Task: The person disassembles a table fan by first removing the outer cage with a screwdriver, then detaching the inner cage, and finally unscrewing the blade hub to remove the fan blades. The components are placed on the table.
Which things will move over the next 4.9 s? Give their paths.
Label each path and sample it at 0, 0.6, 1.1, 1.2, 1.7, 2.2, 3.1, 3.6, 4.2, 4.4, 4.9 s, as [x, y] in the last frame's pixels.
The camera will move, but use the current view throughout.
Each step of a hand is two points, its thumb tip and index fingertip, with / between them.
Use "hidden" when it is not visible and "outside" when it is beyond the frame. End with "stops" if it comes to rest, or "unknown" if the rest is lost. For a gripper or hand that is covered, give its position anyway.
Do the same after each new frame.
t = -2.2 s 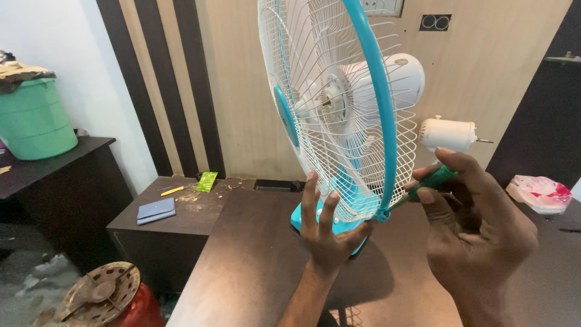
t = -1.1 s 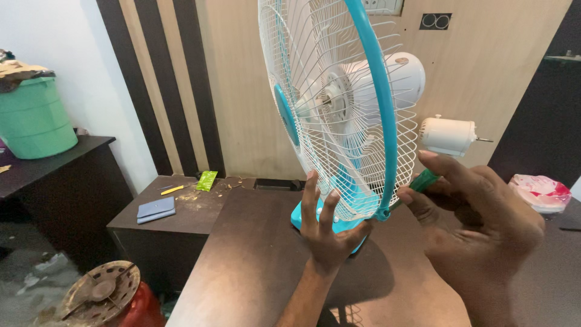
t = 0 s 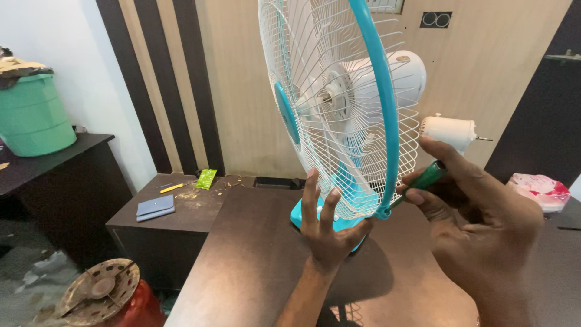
right hand: [418, 190]/[431, 137] [402, 196]/[419, 153] [412, 196]/[426, 148] [402, 199]/[422, 150] [415, 194]/[439, 146] [404, 199]/[427, 148] [410, 185]/[427, 146] [412, 180]/[427, 137] [402, 190]/[418, 148] [413, 180]/[426, 141] [409, 186]/[427, 149]

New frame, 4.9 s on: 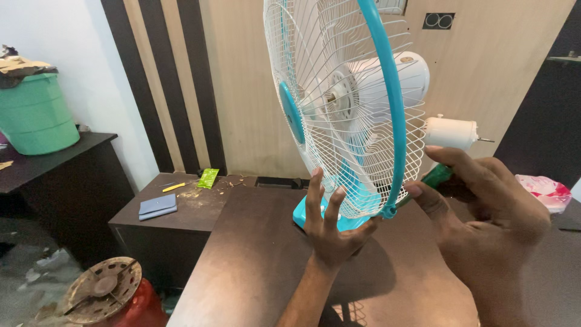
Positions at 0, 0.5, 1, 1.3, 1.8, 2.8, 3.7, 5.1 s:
green-handled screwdriver: [428, 182] [428, 183] [426, 184] [430, 184] [428, 184] [453, 184] [427, 183] [428, 184]
right hand: [413, 186]/[432, 149] [416, 191]/[440, 144] [425, 185]/[440, 144] [417, 186]/[439, 147] [419, 192]/[446, 148] [450, 176]/[502, 159] [431, 185]/[454, 153] [421, 189]/[445, 158]

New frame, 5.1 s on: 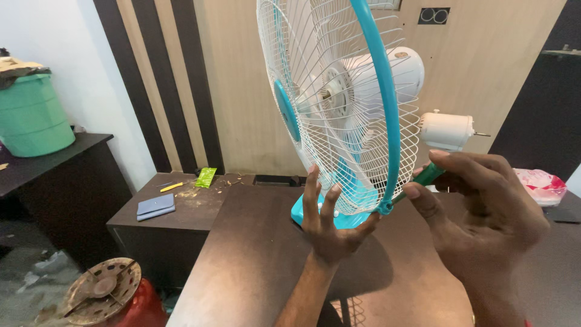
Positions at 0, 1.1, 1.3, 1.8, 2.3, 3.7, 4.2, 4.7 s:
green-handled screwdriver: [421, 180] [423, 183] [426, 183] [424, 183] [424, 182] [418, 186] [452, 177] [409, 221]
right hand: [415, 184]/[438, 153] [412, 191]/[444, 149] [419, 187]/[445, 146] [414, 187]/[437, 149] [416, 189]/[451, 149] [409, 199]/[439, 155] [463, 187]/[503, 145] [405, 226]/[402, 200]

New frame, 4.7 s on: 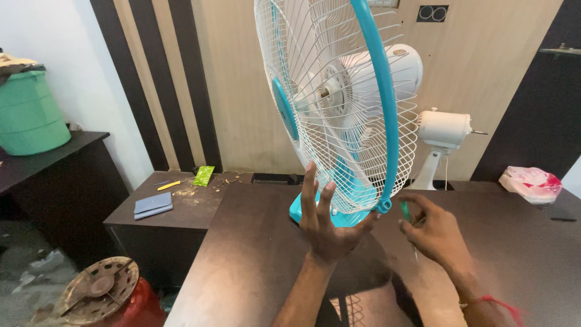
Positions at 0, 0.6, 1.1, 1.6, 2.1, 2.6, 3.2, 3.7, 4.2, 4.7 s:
green-handled screwdriver: [408, 220] [420, 295] stops
blue plastic fan rim ring: [389, 104] [389, 104] [389, 104] [390, 108] [391, 106] [389, 106] [378, 94] [380, 88] [381, 89] [380, 84]
left hand: [382, 213]/[330, 183] [382, 213]/[330, 182] [383, 213]/[328, 179] [380, 208]/[329, 180] [381, 210]/[335, 184] [380, 212]/[332, 184] [290, 94]/[273, 82] [286, 91]/[272, 83] [262, 81]/[290, 75] [275, 87]/[275, 82]
right hand: [403, 224]/[401, 198] [402, 210]/[410, 199] [373, 189]/[404, 167] [364, 202]/[397, 190] [367, 200]/[398, 196] [359, 198]/[397, 189] [351, 191]/[394, 181] [354, 178]/[396, 171] [355, 182]/[398, 175] [355, 181]/[399, 175]

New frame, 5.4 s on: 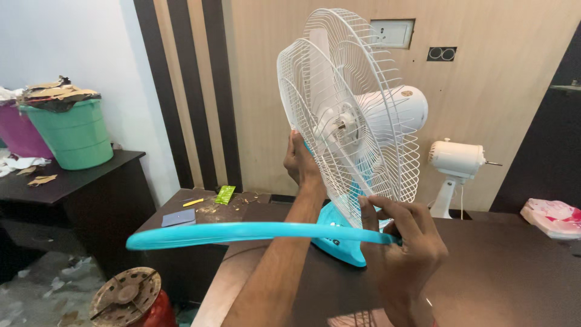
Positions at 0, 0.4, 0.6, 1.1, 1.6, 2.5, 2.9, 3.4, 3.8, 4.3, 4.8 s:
blue plastic fan rim ring: [263, 234] [272, 204] [273, 207] [245, 207] [248, 205] [262, 205] [266, 208] [259, 221] [250, 245] [251, 244] [256, 238]
white wire front fan grille with blue center cap: [318, 145] [308, 152] [305, 164] [275, 191] [272, 217] [275, 232] [266, 232] [252, 236] [242, 247] [240, 256] [244, 255]
left hand: [295, 134]/[308, 131] [282, 147]/[298, 145] [278, 153]/[294, 148] [256, 186]/[276, 179] [245, 211]/[266, 200] [221, 239]/[249, 219] [184, 263]/[225, 247] [224, 292]/[229, 285] [223, 310]/[154, 311] [231, 311]/[222, 296] [253, 313]/[235, 309]
right hand: [360, 205]/[375, 195] [342, 211]/[363, 201] [355, 204]/[358, 199] [366, 228]/[353, 227] [364, 233]/[350, 231] [378, 234]/[362, 232] [396, 230]/[376, 227] [397, 228]/[377, 226] [384, 225]/[369, 223] [386, 224]/[367, 223] [391, 223]/[370, 223]

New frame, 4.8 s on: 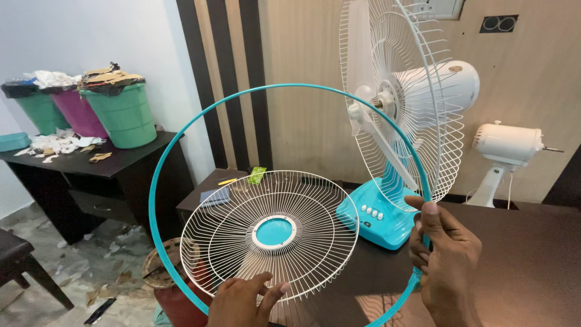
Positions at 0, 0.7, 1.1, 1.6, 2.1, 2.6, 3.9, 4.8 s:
blue plastic fan rim ring: [290, 214] [274, 184] [347, 140] [530, 141] outside outside [580, 278] [580, 278]
left hand: [285, 284]/[267, 280] [141, 248]/[118, 240] [160, 238]/[163, 215] [328, 223]/[309, 176] [536, 259]/[508, 187] [532, 265]/[488, 210] [511, 323]/[495, 290] [493, 294]/[485, 286]
right hand: [431, 205]/[408, 204] [474, 200]/[437, 198] outside/[551, 190] outside outside outside outside outside

